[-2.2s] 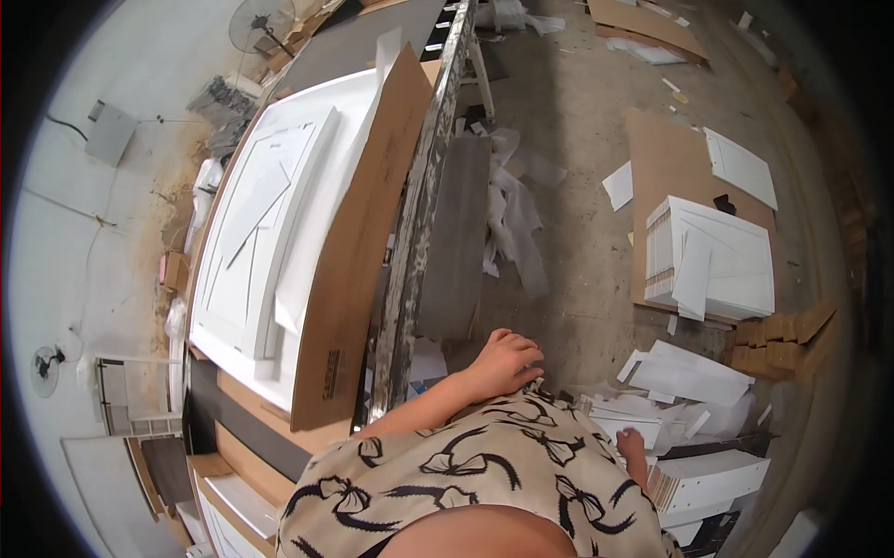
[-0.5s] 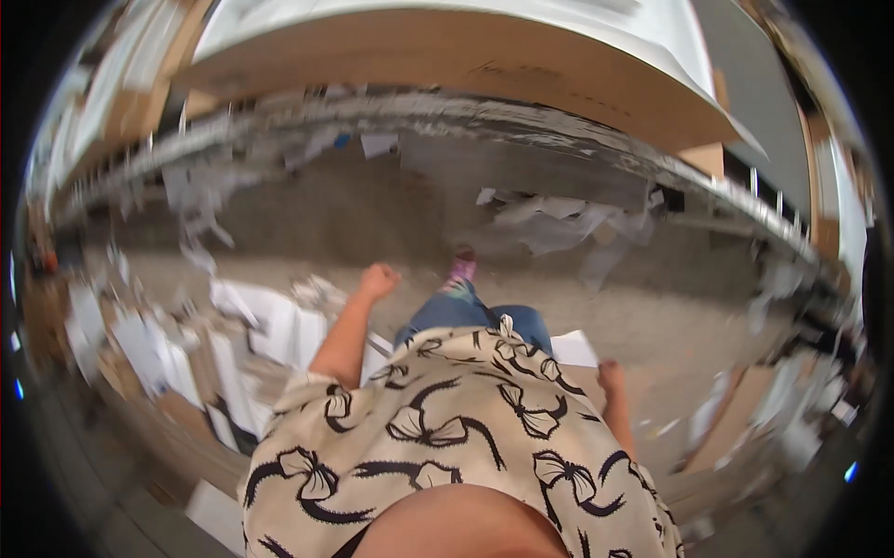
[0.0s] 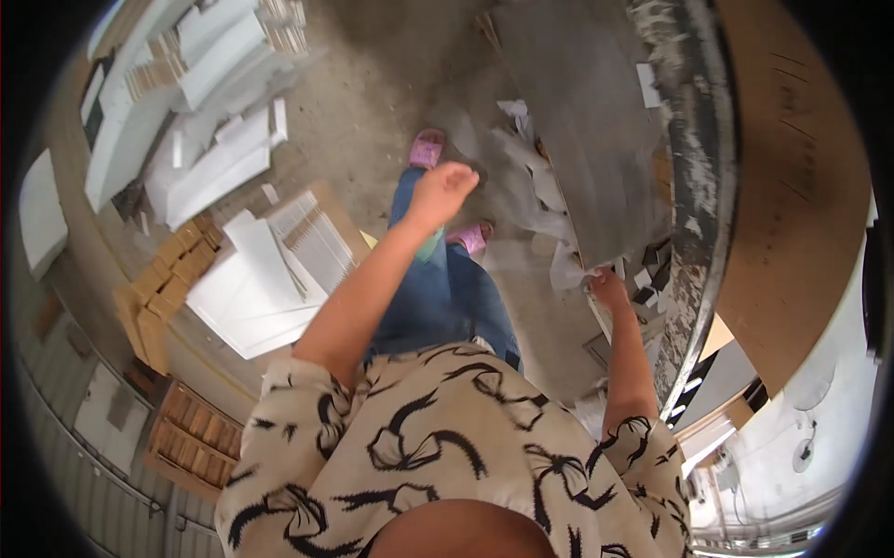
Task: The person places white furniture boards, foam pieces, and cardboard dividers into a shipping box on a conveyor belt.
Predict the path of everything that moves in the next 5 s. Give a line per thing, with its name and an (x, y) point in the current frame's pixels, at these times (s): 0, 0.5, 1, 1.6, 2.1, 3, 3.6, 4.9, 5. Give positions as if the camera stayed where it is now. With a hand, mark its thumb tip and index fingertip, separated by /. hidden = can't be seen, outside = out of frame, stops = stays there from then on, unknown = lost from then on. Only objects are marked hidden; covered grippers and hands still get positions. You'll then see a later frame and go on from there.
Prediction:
long brown cardboard box: hidden (707, 189) (712, 194) (659, 207) (582, 159) (572, 153) (530, 159) hidden hidden
long brown cardboard box: hidden (692, 208) (692, 208) (692, 208) (692, 208) (673, 221) (635, 241) hidden hidden
left hand: (473, 180)/(470, 176) (506, 221)/(502, 220) (549, 241)/(545, 239) (580, 222)/(576, 221) (575, 225)/(576, 193) (571, 213)/(561, 179) (528, 199)/(532, 183) unknown
right hand: (589, 275)/(595, 269) (633, 231)/(636, 236) (717, 209)/(724, 225) (650, 258)/(662, 259) (584, 297)/(602, 274) (685, 224)/(682, 228) (650, 242)/(644, 239) unknown

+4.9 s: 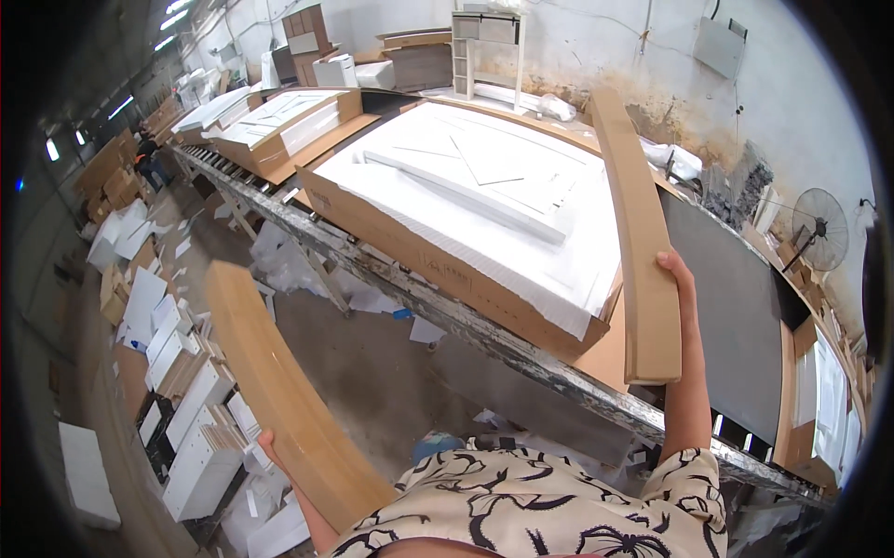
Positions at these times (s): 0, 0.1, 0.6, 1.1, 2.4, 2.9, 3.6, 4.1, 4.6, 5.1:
long brown cardboard box: (286, 398) (272, 350) (290, 185) (318, 180) (376, 137) (694, 287) hidden hidden hidden hidden
long brown cardboard box: (643, 230) (640, 236) (590, 220) (575, 212) (575, 213) (575, 213) (575, 213) hidden hidden hidden
left hand: (265, 430)/(284, 401) (257, 394)/(279, 363) (258, 231)/(291, 208) (273, 227)/(306, 205) (323, 172)/(366, 166) (623, 328)/(644, 324) outside/(766, 553) unknown
right hand: (662, 257)/(643, 241) (655, 244)/(635, 242) (598, 208)/(602, 220) (583, 208)/(594, 218) (534, 227)/(550, 232) (658, 375)/(675, 338) outside unknown

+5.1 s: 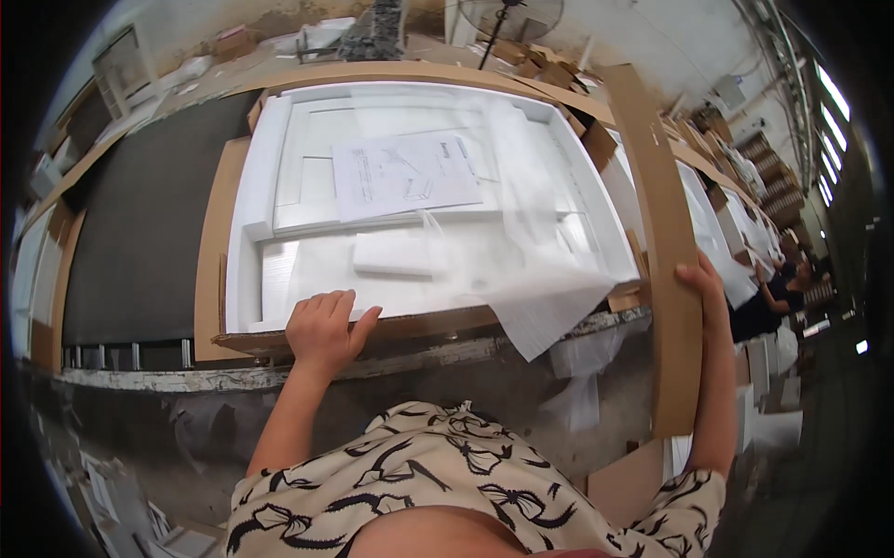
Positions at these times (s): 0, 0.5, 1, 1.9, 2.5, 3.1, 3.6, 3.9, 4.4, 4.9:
long brown cardboard box: (670, 244) (595, 184) (580, 191) (606, 206) (559, 213) (559, 213) (559, 213) (559, 213) (559, 213) hidden
thin white foam sheet: (538, 251) (538, 251) (538, 251) (538, 251) (401, 256) (418, 234) (418, 234) (418, 234) (380, 247) (279, 251)
left hand: (371, 308)/(350, 295) (359, 305)/(335, 294) (339, 297)/(315, 287) (324, 312)/(308, 315) (334, 304)/(312, 316) (295, 294)/(284, 303) (293, 286)/(275, 299) (294, 295)/(279, 308) (401, 348)/(392, 338) (278, 519)/(275, 515)
right hand: (685, 268)/(675, 244) (587, 173)/(587, 174) (561, 191)/(575, 179) (550, 169)/(550, 152) (373, 254)/(361, 218) (536, 238)/(553, 224) (533, 239)/(539, 213) (526, 229)/(535, 205) (332, 230)/(326, 223) (255, 248)/(255, 226)

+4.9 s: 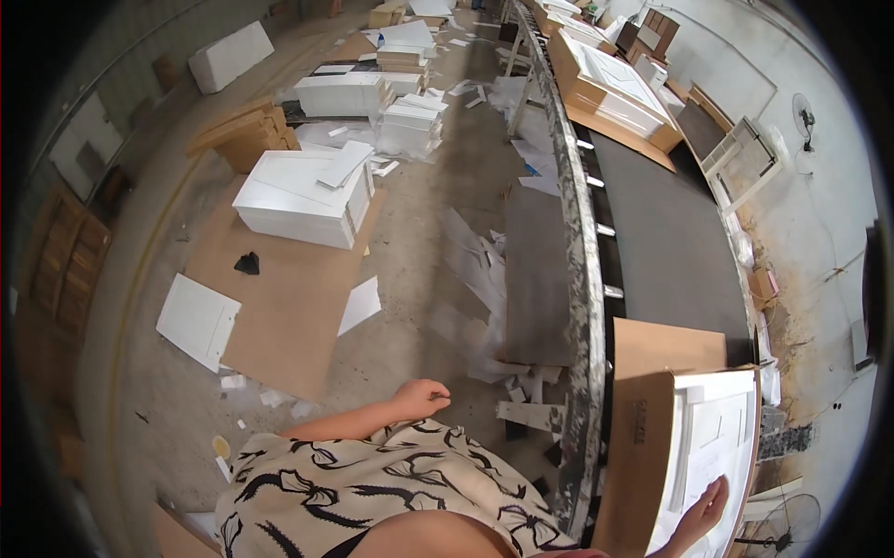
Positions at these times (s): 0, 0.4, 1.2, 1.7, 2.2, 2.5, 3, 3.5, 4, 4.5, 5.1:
pair of long white boards: hidden hidden hidden hidden (385, 80) (385, 80) (385, 80) (385, 80) (402, 80) (403, 76) (406, 67)
left hand: (451, 405)/(450, 397) (444, 297)/(445, 294) (376, 242)/(371, 250) (408, 107)/(404, 110) (435, 133)/(430, 140) (434, 103)/(431, 109) (430, 69)/(429, 73) (397, 91)/(389, 94) (419, 95)/(412, 97) (409, 88)/(416, 96) (426, 79)/(429, 85)
right hand: (714, 483)/(720, 475) (625, 283)/(631, 268) (458, 121)/(456, 115) (510, 140)/(512, 144) (499, 80)/(501, 81) (491, 76)/(492, 78) (450, 75)/(450, 78) (427, 87)/(421, 85) (437, 85)/(439, 88) (428, 81)/(435, 83) (443, 66)/(442, 73)

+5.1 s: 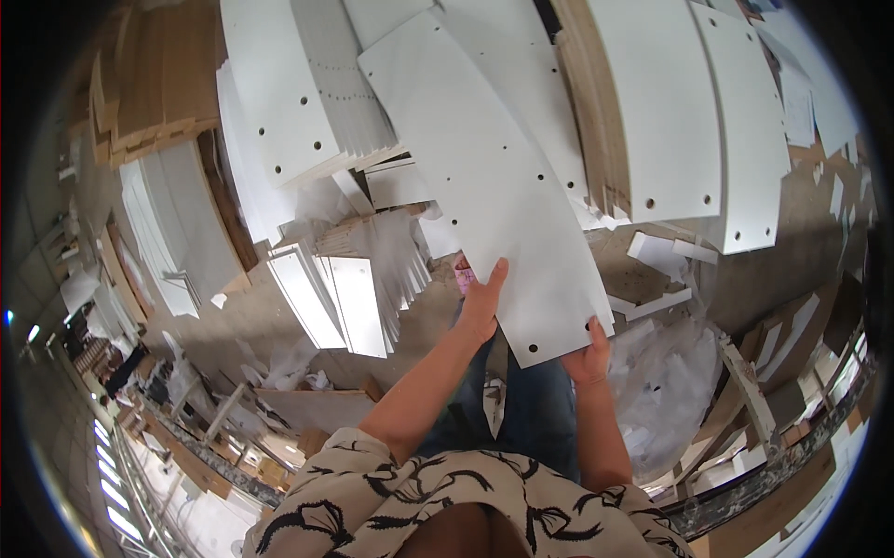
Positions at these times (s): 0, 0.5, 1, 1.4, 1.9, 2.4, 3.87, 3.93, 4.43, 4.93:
pair of long white boards: (489, 181) (587, 414) outside outside outside outside outside outside outside outside
left hand: (503, 260)/(506, 258) (465, 233)/(507, 231) outside outside outside outside outside outside outside outside
right hand: (591, 315)/(581, 295) (602, 517)/(626, 485) outside outside outside outside outside outside outside outside

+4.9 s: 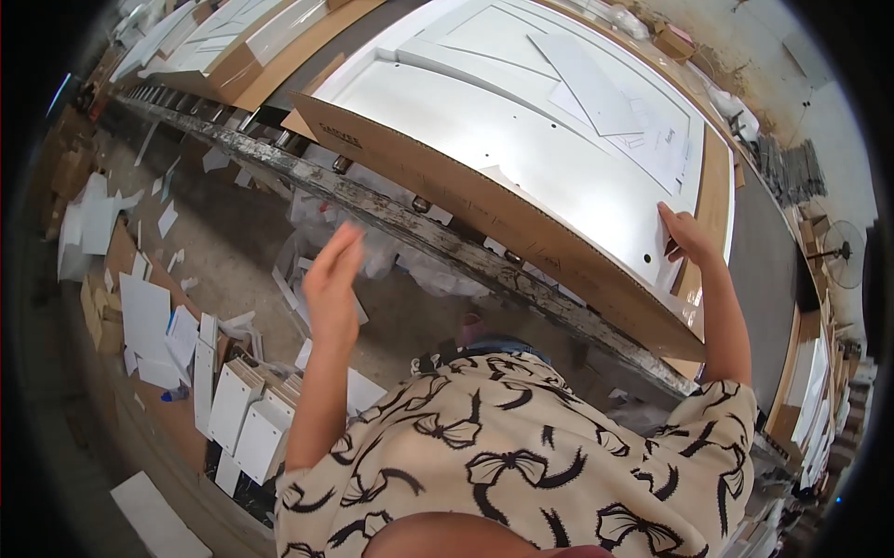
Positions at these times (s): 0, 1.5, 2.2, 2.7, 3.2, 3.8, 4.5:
pair of long white boards: (524, 153) hidden hidden hidden hidden (425, 140) (425, 140)
pair of short white boards: (263, 439) (263, 439) (259, 425) (247, 420) (240, 378) (253, 230) (385, 73)
left hand: (351, 250)/(350, 230) (318, 446)/(325, 446) (290, 430)/(302, 436) (270, 423)/(276, 420) (277, 400)/(284, 387) (223, 226)/(251, 210) (354, 74)/(355, 78)
right hand: (664, 200)/(666, 236) (255, 242)/(245, 234) (239, 356)/(239, 349) (241, 360)/(253, 355) (251, 353)/(265, 350) (422, 233)/(420, 208) (480, 63)/(472, 70)

